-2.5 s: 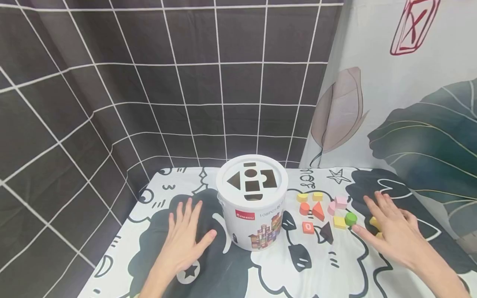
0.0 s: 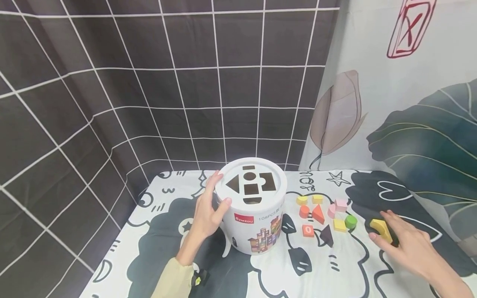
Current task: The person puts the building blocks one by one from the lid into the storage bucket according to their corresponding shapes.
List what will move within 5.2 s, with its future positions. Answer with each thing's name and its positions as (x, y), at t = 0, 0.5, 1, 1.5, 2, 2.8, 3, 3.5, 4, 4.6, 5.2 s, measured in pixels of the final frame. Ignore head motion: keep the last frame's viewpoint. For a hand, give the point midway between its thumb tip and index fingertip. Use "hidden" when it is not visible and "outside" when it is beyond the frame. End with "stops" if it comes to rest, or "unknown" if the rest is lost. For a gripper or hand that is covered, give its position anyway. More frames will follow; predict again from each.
yellow arch block: (382, 229) (382, 229) (382, 229) (382, 230) (381, 230) (369, 216) (361, 208) (333, 189) (308, 172) (277, 169) (267, 174)
right hand: (382, 224) (390, 228) (389, 230) (386, 231) (385, 232) (375, 217) (367, 208) (340, 188) (316, 175) (286, 171) (275, 176)

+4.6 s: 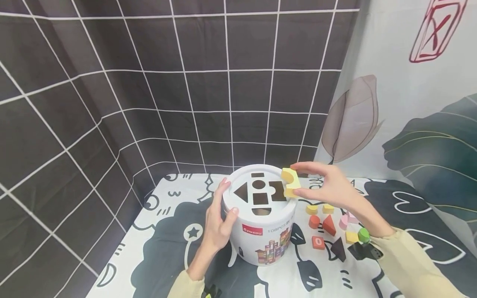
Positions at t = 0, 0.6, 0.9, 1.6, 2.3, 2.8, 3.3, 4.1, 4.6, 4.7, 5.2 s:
yellow arch block: (291, 183) (280, 187) (279, 188) hidden hidden hidden hidden hidden hidden hidden hidden
right hand: (297, 181) (286, 185) (284, 187) (329, 184) (364, 207) (373, 219) (374, 225) (374, 230) (372, 233) stops

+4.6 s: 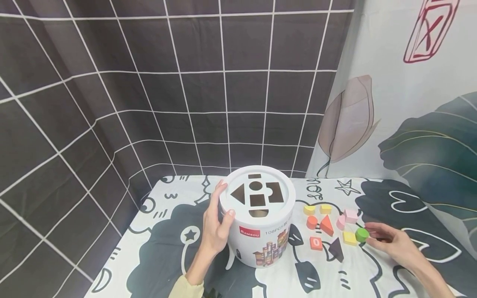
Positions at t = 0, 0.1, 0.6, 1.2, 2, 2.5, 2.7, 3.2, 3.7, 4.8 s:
green cylinder block: (361, 235) (361, 235) (362, 235) (362, 235) (357, 220) (346, 210) (342, 206) (331, 194) (321, 186) (298, 175)
right hand: (370, 233) (369, 233) (369, 235) (370, 235) (364, 221) (353, 210) (348, 205) (338, 194) (328, 185) (304, 175)

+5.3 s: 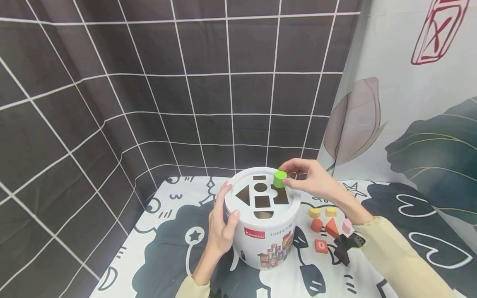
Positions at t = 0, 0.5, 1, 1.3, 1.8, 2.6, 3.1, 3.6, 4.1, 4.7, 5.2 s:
green cylinder block: (279, 179) (268, 179) (263, 182) (261, 183) hidden hidden hidden hidden hidden hidden hidden
right hand: (286, 178) (273, 179) (269, 181) (267, 181) (278, 177) (342, 186) (369, 201) (372, 211) (372, 216) (370, 220) (367, 218)

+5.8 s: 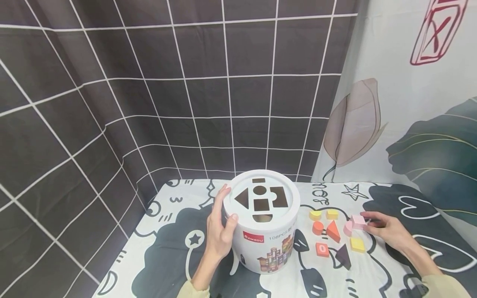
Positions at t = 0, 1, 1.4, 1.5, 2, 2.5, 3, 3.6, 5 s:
pink cube block: (359, 222) (363, 219) (360, 215) (359, 214) (349, 204) (336, 195) (328, 189) (309, 186) (267, 196)
right hand: (368, 222) (374, 219) (370, 215) (368, 213) (358, 204) (347, 194) (338, 189) (319, 186) (276, 195)

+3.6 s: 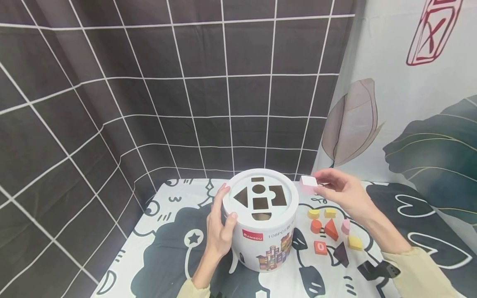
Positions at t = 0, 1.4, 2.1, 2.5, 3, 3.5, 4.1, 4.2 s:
pink cube block: (308, 185) (266, 194) (261, 199) (260, 201) (259, 202) (258, 202) hidden hidden
right hand: (318, 185) (275, 193) (271, 198) (269, 201) (267, 201) (266, 202) (281, 193) (289, 189)

